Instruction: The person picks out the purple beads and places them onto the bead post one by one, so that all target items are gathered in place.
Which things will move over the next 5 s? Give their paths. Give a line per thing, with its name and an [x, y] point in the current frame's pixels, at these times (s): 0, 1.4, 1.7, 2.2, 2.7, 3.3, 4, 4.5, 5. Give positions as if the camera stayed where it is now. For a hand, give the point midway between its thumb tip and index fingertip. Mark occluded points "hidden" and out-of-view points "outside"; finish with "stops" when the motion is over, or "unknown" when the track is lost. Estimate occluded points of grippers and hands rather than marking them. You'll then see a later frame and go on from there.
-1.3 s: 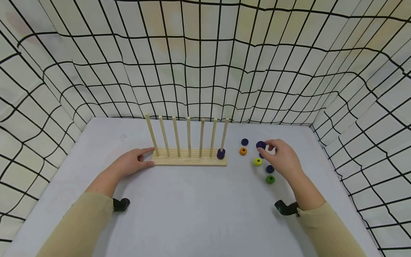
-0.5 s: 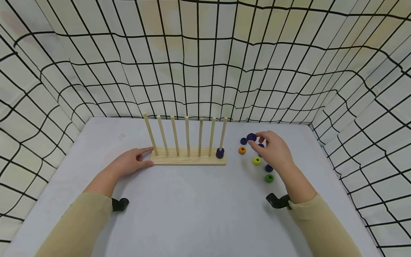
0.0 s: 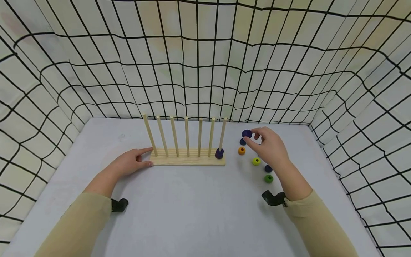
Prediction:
purple bead: [247, 133] [236, 123] [233, 119] [229, 117] [226, 118] [225, 121] [224, 121] [220, 148] [220, 148]
right hand: [239, 136] [228, 125] [225, 121] [221, 119] [218, 120] [218, 122] [217, 121] [219, 122] [224, 125]

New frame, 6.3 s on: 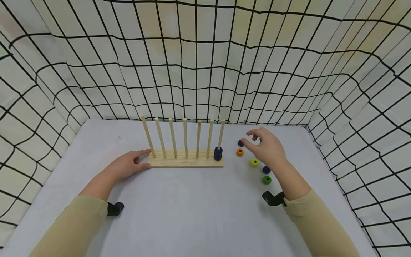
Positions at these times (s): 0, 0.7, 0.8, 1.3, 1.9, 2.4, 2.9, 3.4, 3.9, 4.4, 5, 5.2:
right hand: [236, 139] [248, 145] [249, 146] [255, 151] [259, 158] [260, 166] [259, 169] [259, 169] [258, 171] [257, 170] [258, 167] [257, 166]

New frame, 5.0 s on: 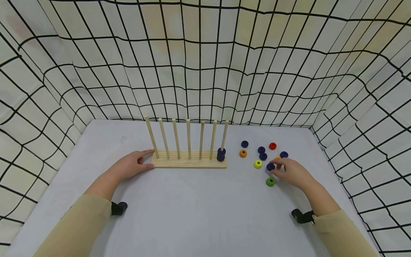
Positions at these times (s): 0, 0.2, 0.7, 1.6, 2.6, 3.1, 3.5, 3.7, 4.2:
purple bead: [270, 167] [269, 166] [266, 163] [261, 158] [256, 153] [253, 150] [250, 142] [249, 141] [246, 138]
right hand: [261, 168] [260, 167] [257, 164] [253, 161] [247, 155] [244, 151] [241, 144] [240, 142] [237, 139]

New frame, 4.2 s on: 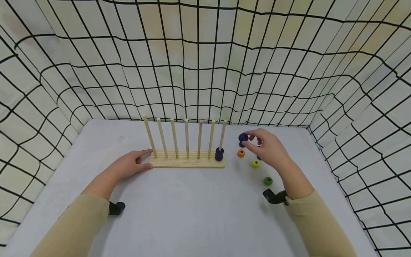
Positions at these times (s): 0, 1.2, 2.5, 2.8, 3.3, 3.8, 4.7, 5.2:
purple bead: [243, 138] [236, 128] [229, 119] [228, 119] [226, 120] stops
right hand: [235, 139] [227, 128] [221, 121] [220, 120] [218, 121] stops

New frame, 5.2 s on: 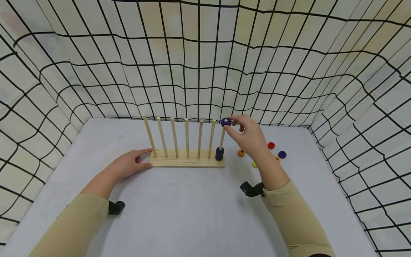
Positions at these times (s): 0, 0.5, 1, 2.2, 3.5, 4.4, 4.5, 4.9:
purple bead: [226, 122] [220, 147] stops
right hand: [218, 123] [219, 124] [224, 124] [243, 130] [265, 141] [271, 147] [272, 148] [273, 150]

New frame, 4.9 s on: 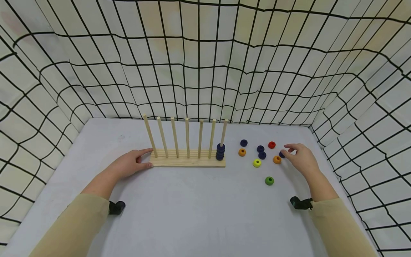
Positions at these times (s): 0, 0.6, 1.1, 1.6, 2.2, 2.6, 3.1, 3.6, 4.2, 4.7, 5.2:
purple bead: [283, 154] [283, 154] [283, 154] [283, 154] [284, 149] [283, 149] [280, 146] [273, 144] [265, 142] [259, 140] [253, 137]
right hand: [274, 149] [274, 152] [275, 154] [275, 154] [275, 151] [274, 150] [271, 147] [264, 145] [256, 143] [250, 141] [245, 138]

